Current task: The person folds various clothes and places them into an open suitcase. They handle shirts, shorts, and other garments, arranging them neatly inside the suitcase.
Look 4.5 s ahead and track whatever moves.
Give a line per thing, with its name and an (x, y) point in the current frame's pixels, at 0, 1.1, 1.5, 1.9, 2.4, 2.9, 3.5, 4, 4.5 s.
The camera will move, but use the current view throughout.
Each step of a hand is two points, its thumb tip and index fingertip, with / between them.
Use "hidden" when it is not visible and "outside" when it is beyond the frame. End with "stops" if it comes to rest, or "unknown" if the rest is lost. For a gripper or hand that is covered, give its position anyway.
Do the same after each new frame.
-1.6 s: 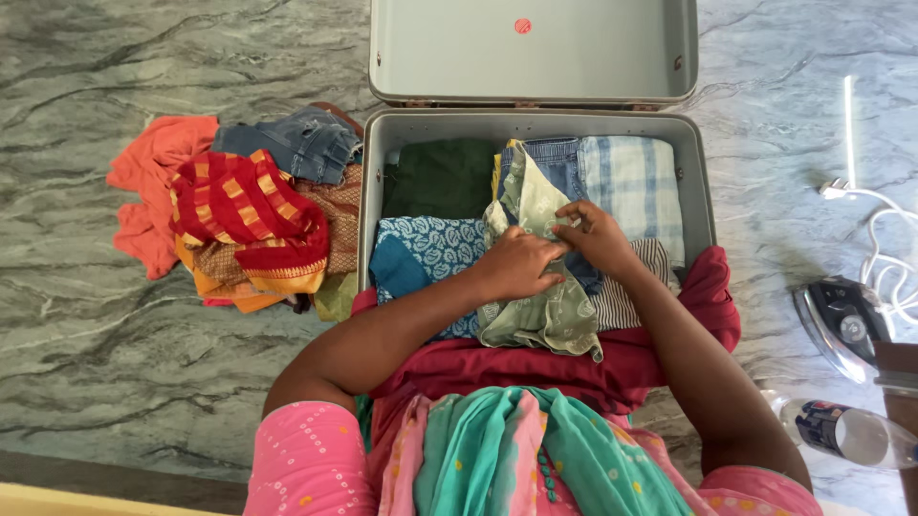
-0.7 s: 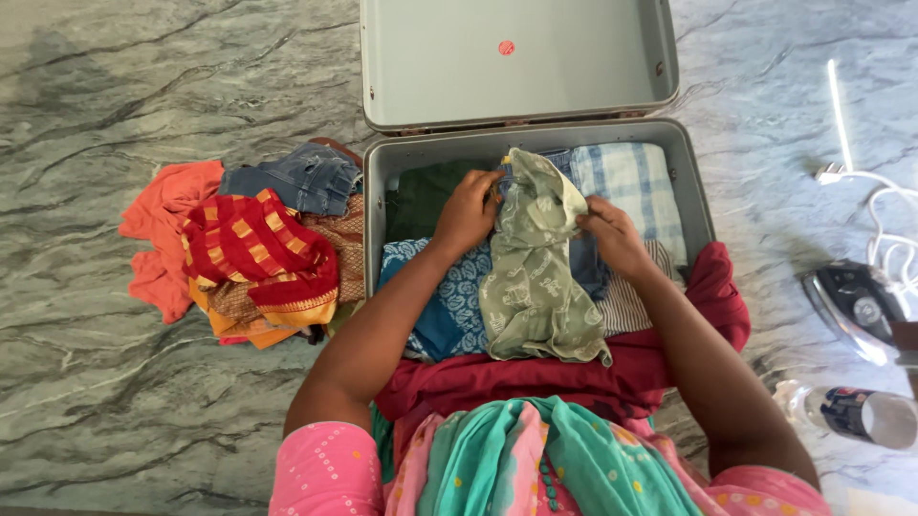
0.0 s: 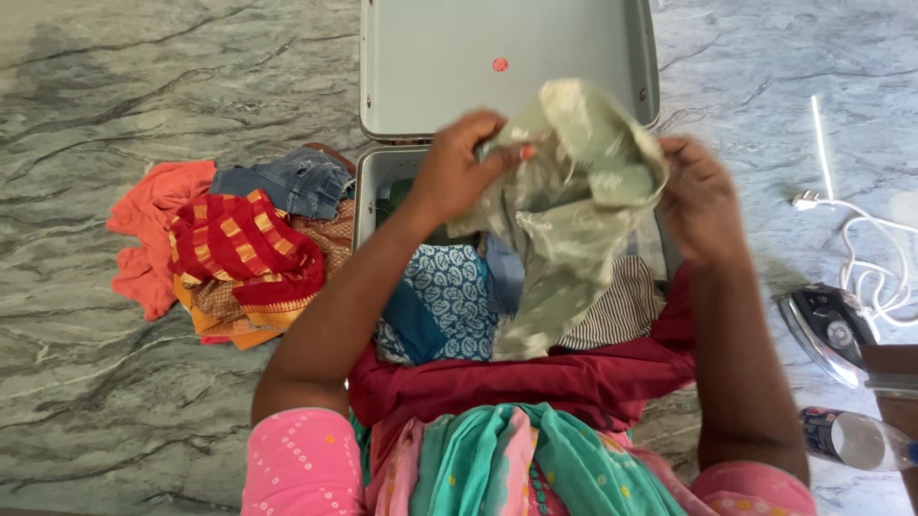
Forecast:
light green printed shirt: (567, 201) (538, 237) (538, 227) (550, 249) (553, 248) (641, 181) (655, 169) (632, 151) (635, 255)
left hand: (529, 154)/(514, 145) (507, 214)/(511, 199) (523, 169)/(515, 171) (569, 253)/(555, 206) (555, 241)/(557, 202) (568, 255)/(556, 162) (534, 192)/(524, 159) (516, 88)/(520, 43) (504, 259)/(523, 234)
right hand: (662, 160)/(649, 151) (635, 244)/(624, 220) (600, 158)/(598, 187) (586, 228)/(570, 228) (579, 230)/(581, 215) (656, 166)/(666, 145) (692, 128)/(717, 102) (716, 106)/(758, 73) (695, 288)/(713, 254)

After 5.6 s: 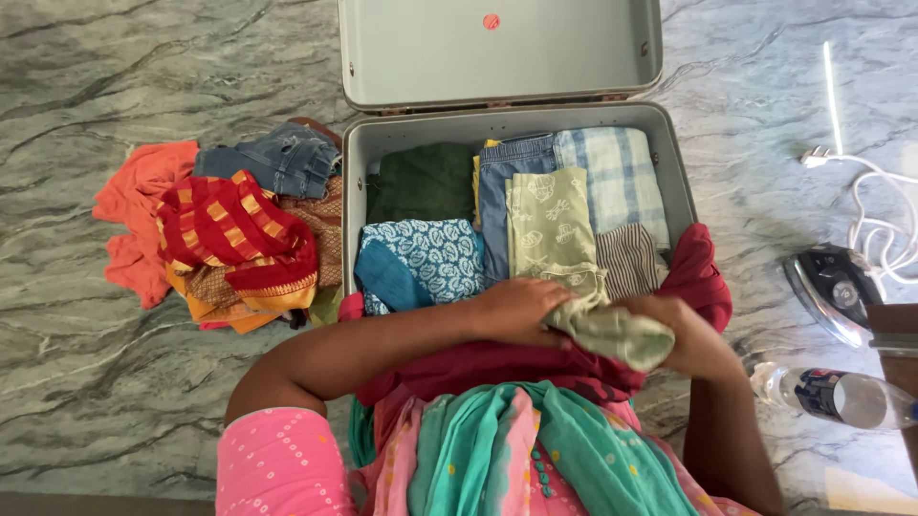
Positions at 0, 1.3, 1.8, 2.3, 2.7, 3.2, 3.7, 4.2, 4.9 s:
light green printed shirt: (571, 265) (546, 238) (518, 295) (515, 305) (505, 306) (484, 316) (493, 339) stops
red and gold checked blouse: (238, 235) (238, 235) (238, 235) (238, 235) (238, 235) (238, 235) (238, 235) (219, 224) (209, 149)
left hand: (568, 346)/(578, 294) (523, 258)/(525, 200) (475, 336)/(493, 330) (489, 340)/(522, 276) (490, 339)/(518, 273) (495, 333)/(509, 265) (345, 175)/(319, 154) (267, 199)/(245, 197) (231, 124)/(232, 115)
right hand: (624, 354)/(608, 316) (588, 241)/(566, 215) (599, 324)/(557, 308) (553, 330)/(524, 285) (548, 326)/(521, 282) (529, 324)/(513, 276) (464, 274)/(463, 238) (464, 246)/(475, 227) (485, 210)/(488, 190)

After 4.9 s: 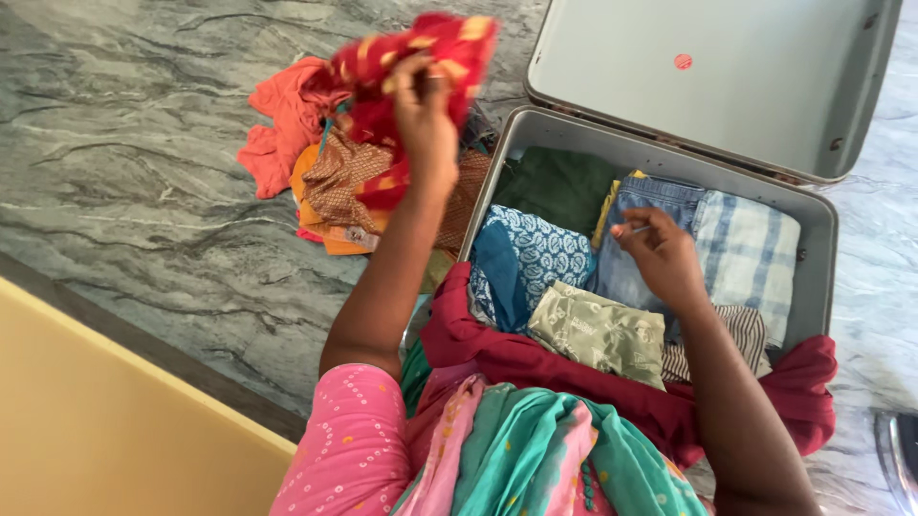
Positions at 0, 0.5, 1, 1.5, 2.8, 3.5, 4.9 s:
red and gold checked blouse: (416, 89) (633, 244) (631, 262) (629, 251) (674, 218) (652, 214) (643, 216)
left hand: (437, 74)/(438, 67) (687, 309)/(703, 300) (608, 179)/(607, 167) (566, 220)/(579, 197) (617, 202)/(604, 198) (592, 199)/(599, 181) (578, 213)/(592, 176)
right hand: (619, 236)/(626, 218) (773, 217)/(704, 185) (765, 240)/(762, 221) (564, 314)/(568, 280) (792, 208)/(795, 217) (675, 277)/(674, 275) (685, 286)/(683, 283)

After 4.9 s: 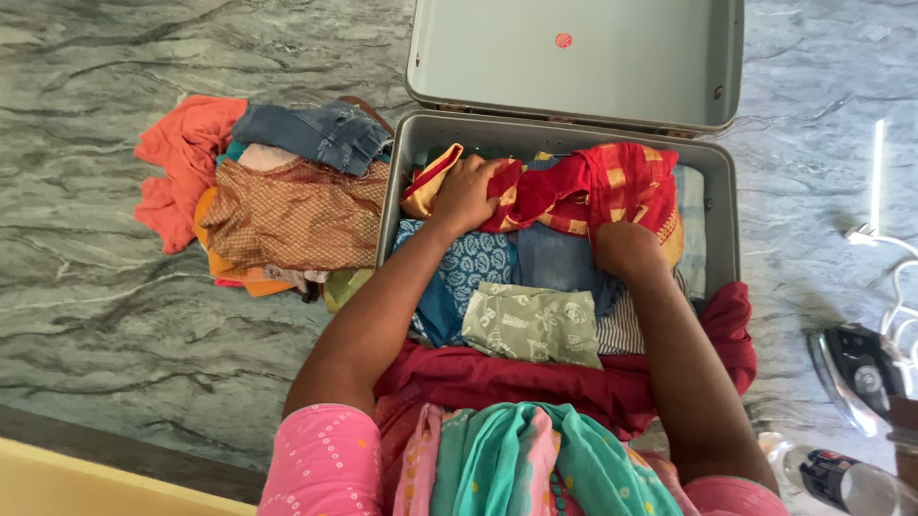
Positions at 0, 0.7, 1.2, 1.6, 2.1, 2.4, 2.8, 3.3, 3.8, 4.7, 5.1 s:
red and gold checked blouse: (556, 193) (566, 200) (566, 196) (565, 194) (560, 193) (558, 193) (557, 189) (550, 186) (557, 191) (647, 267) (620, 249)
left hand: (496, 201)/(502, 163) (504, 201)/(504, 167) (502, 189)/(498, 181) (503, 187)/(501, 178) (503, 187)/(499, 179) (501, 188)/(496, 180) (504, 188)/(497, 180) (498, 184)/(505, 172) (480, 156)/(490, 141) (569, 189)/(588, 176) (684, 223)/(697, 208)
right hand: (609, 252)/(608, 249) (607, 254)/(604, 251) (608, 251)/(604, 248) (605, 251)/(602, 249) (603, 256)/(603, 250) (597, 250)/(596, 251) (618, 228)/(621, 218) (621, 211)/(622, 193) (665, 193)/(660, 171) (819, 238)/(821, 244) (699, 211)/(711, 201)

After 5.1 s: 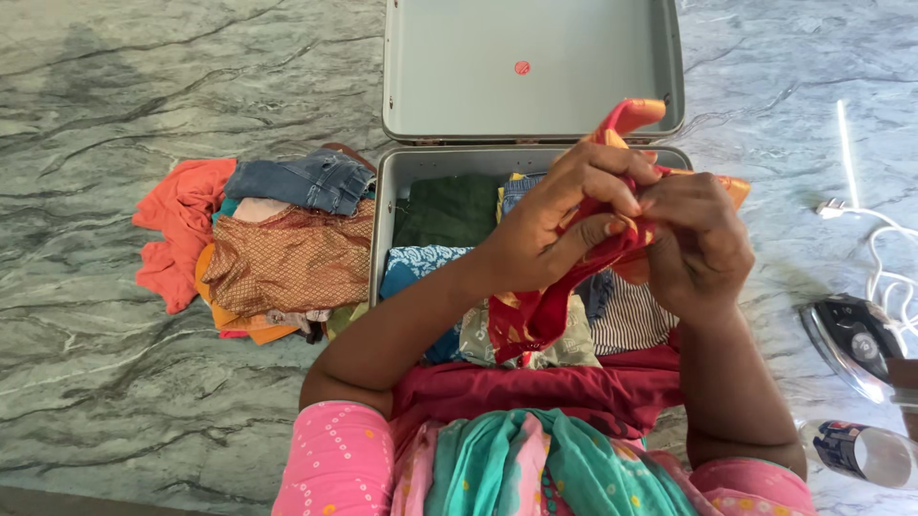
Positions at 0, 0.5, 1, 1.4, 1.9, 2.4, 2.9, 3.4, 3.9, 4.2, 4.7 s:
red and gold checked blouse: (577, 258) (575, 234) (578, 274) (554, 223) (627, 214) (703, 128) (551, 262) (545, 244) (543, 237) (556, 222) (545, 208)
left hand: (626, 228)/(634, 213) (623, 263)/(622, 141) (572, 208)/(589, 180) (532, 171)/(550, 150) (513, 155)/(524, 139) (609, 98)/(620, 71) (477, 349)/(485, 340) (486, 345)/(491, 332) (529, 314)/(535, 295) (516, 246)/(514, 218) (513, 263)/(509, 232)
right hand: (647, 213)/(653, 203) (635, 213)/(643, 186) (603, 231)/(623, 189) (616, 221)/(622, 202) (780, 171)/(784, 171) (912, 133)/(887, 106) (604, 354)/(585, 337) (560, 291)/(565, 267) (552, 314)/(547, 304) (581, 199)/(615, 161) (538, 248)/(550, 222)

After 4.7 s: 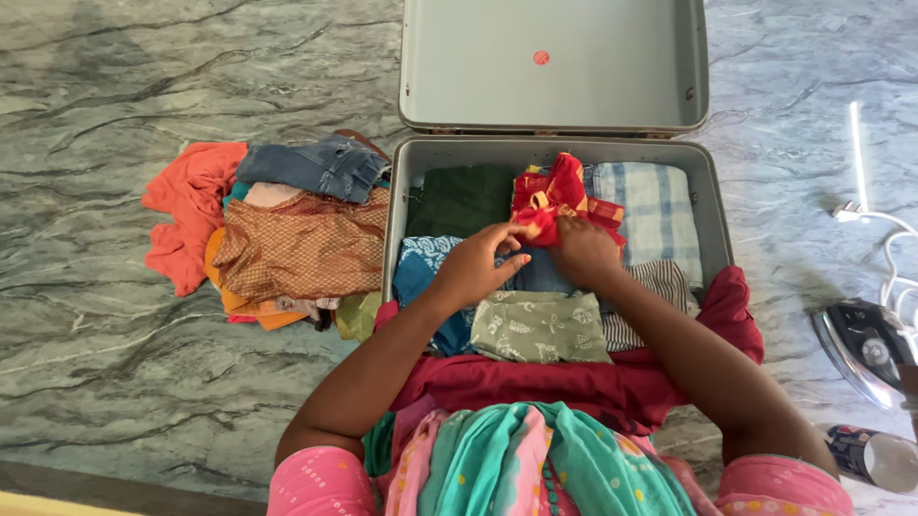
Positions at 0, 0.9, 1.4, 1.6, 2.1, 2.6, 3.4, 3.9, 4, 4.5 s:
red and gold checked blouse: (562, 205) (476, 195) (480, 206) (478, 209) (472, 203) stops
left hand: (529, 261)/(525, 229) (429, 222)/(419, 197) (469, 234)/(485, 181) (466, 237)/(469, 180) (473, 247)/(471, 196) (471, 250)/(475, 204) (471, 250)/(474, 205) (473, 248)/(474, 203) (472, 246)/(472, 201) (344, 179)/(318, 154)
right hand: (553, 245)/(565, 218) (435, 255)/(450, 212) (476, 242)/(486, 192) (475, 240)/(480, 194) (485, 255)/(487, 191) stops

